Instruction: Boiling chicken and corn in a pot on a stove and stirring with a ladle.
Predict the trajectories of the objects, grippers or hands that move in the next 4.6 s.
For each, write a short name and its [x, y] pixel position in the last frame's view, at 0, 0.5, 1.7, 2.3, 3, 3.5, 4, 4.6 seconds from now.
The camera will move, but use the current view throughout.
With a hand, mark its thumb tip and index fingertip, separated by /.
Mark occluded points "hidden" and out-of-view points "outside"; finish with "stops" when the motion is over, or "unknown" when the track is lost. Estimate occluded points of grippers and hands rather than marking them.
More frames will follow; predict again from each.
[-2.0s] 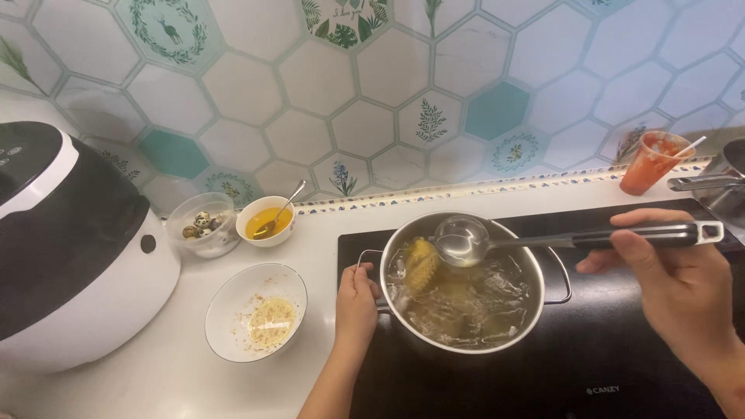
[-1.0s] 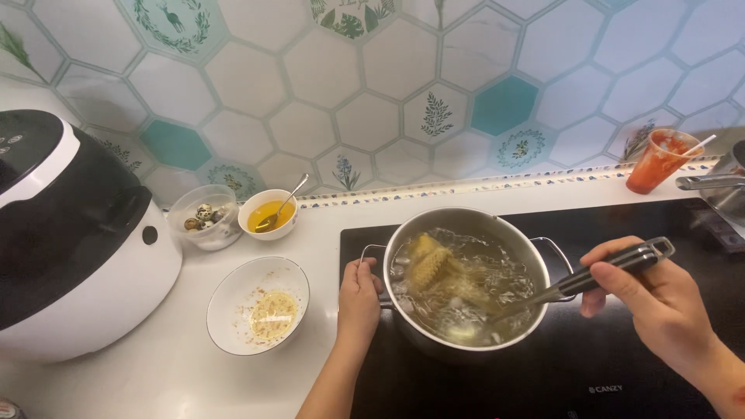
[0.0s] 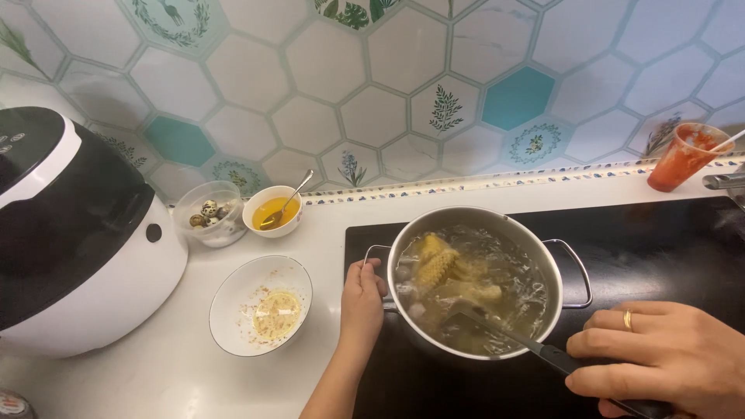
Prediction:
steel ladle with black handle: [533, 346] [532, 335] [530, 213] [528, 225] [549, 296] [574, 287] [551, 219] [573, 240]
right hand: [602, 403]/[578, 381] [588, 386]/[568, 357] [588, 212]/[575, 195] [583, 236]/[574, 215] [599, 346]/[586, 311] [653, 246]/[635, 244] [618, 205]/[606, 191] [620, 277]/[616, 247]

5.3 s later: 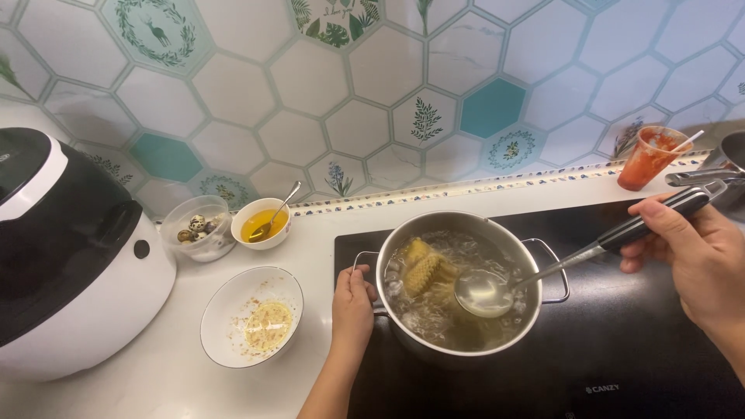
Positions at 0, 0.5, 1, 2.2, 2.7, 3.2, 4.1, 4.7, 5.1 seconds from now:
steel ladle with black handle: [579, 257] [544, 218] [558, 250] [560, 258] [544, 258] [556, 277] [527, 219] [549, 273] [551, 279]
right hand: [654, 207]/[635, 216] [605, 232]/[600, 210] [609, 286]/[605, 254] [597, 247]/[605, 228] [586, 282]/[589, 253] [613, 278]/[609, 262] [581, 214]/[577, 197] [605, 299]/[605, 266] [613, 247]/[598, 244]

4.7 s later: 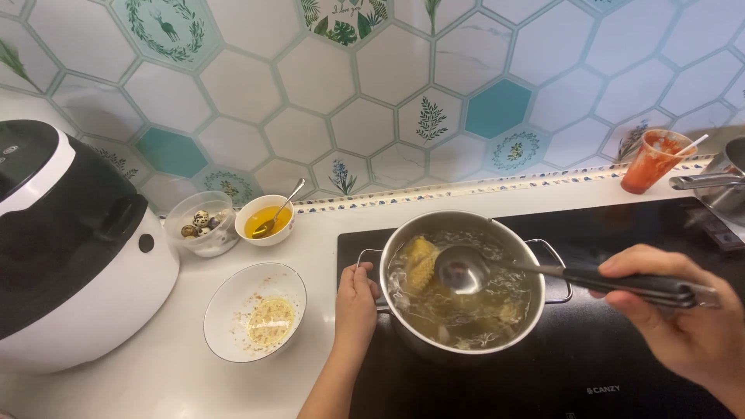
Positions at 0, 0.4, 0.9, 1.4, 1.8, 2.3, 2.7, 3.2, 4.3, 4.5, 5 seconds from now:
steel ladle with black handle: [555, 272] [556, 279] [531, 216] [550, 216] [548, 293] [562, 268] [535, 228] [559, 250] [506, 247] [510, 241] [522, 238]
right hand: [612, 298]/[612, 265] [619, 248]/[604, 244] [592, 186]/[582, 183] [607, 238]/[611, 211] [603, 320]/[600, 292] [635, 238]/[619, 237] [588, 235]/[587, 217] [598, 284]/[602, 256] [522, 269]/[513, 246] [534, 261]/[524, 239] [560, 260]/[551, 235]

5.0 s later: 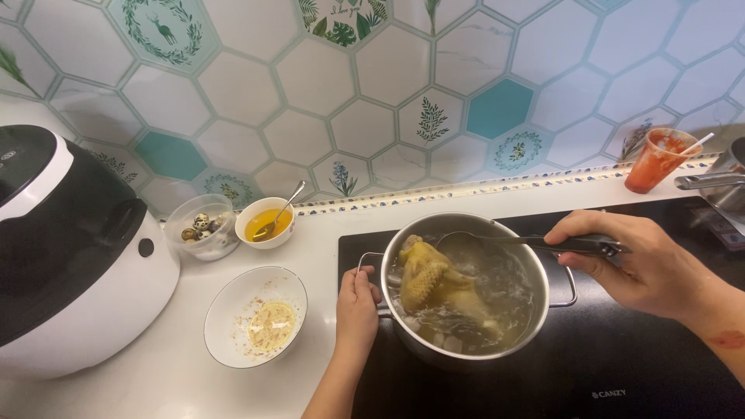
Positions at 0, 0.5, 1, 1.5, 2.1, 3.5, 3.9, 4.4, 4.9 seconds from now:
steel ladle with black handle: [524, 241] [520, 244] [486, 286] [493, 280] [565, 234] [558, 230] [574, 291] [558, 237] [551, 216]
right hand: [564, 263]/[554, 238] [552, 292]/[540, 262] [551, 328]/[505, 317] [546, 331]/[516, 307] [623, 264]/[617, 238] [614, 260]/[613, 230] [634, 281]/[625, 262] [618, 208]/[605, 201] [597, 253]/[604, 222]

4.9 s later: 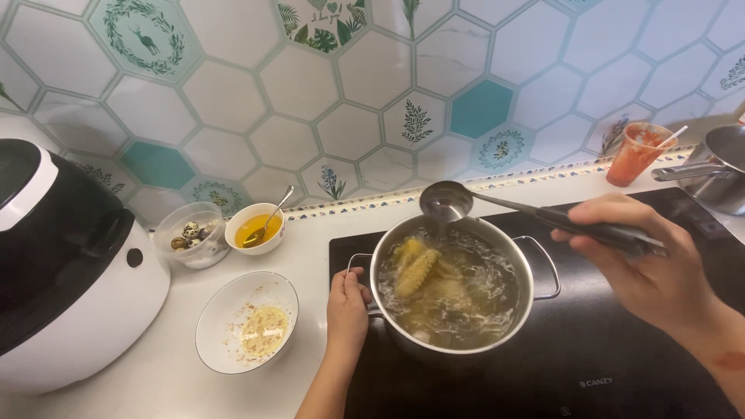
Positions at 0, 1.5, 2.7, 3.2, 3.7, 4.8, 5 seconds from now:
steel ladle with black handle: [532, 211] [519, 210] [518, 218] [532, 233] [535, 284] [531, 223] [544, 248]
right hand: [577, 245]/[582, 214] [560, 238]/[564, 211] [573, 193]/[564, 185] [567, 263]/[565, 228] [585, 261]/[575, 247] [572, 255]/[574, 221] [592, 266]/[589, 240]

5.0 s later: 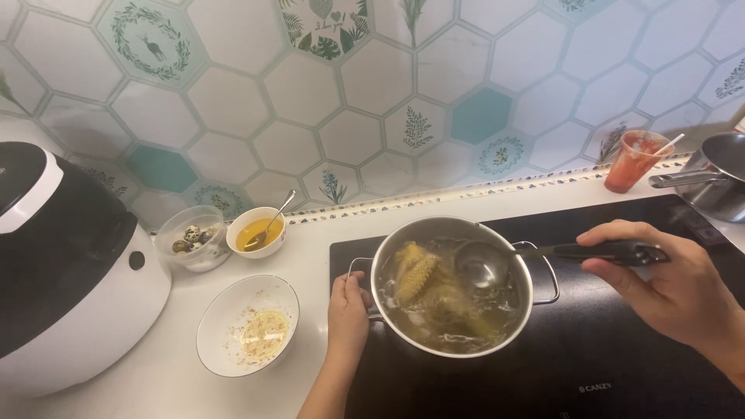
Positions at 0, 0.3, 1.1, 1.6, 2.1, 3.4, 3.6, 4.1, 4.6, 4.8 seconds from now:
steel ladle with black handle: [545, 251] [562, 266] [508, 215] [514, 245] [532, 243] [551, 281] [546, 273] [512, 222] [480, 242] [470, 263]
right hand: [592, 269]/[589, 243] [615, 229]/[603, 225] [550, 207]/[555, 186] [536, 283]/[537, 255] [568, 242]/[574, 224] [602, 256]/[591, 245] [599, 229]/[587, 229] [565, 205]/[558, 187] [512, 283]/[505, 255] [506, 309]/[488, 286]

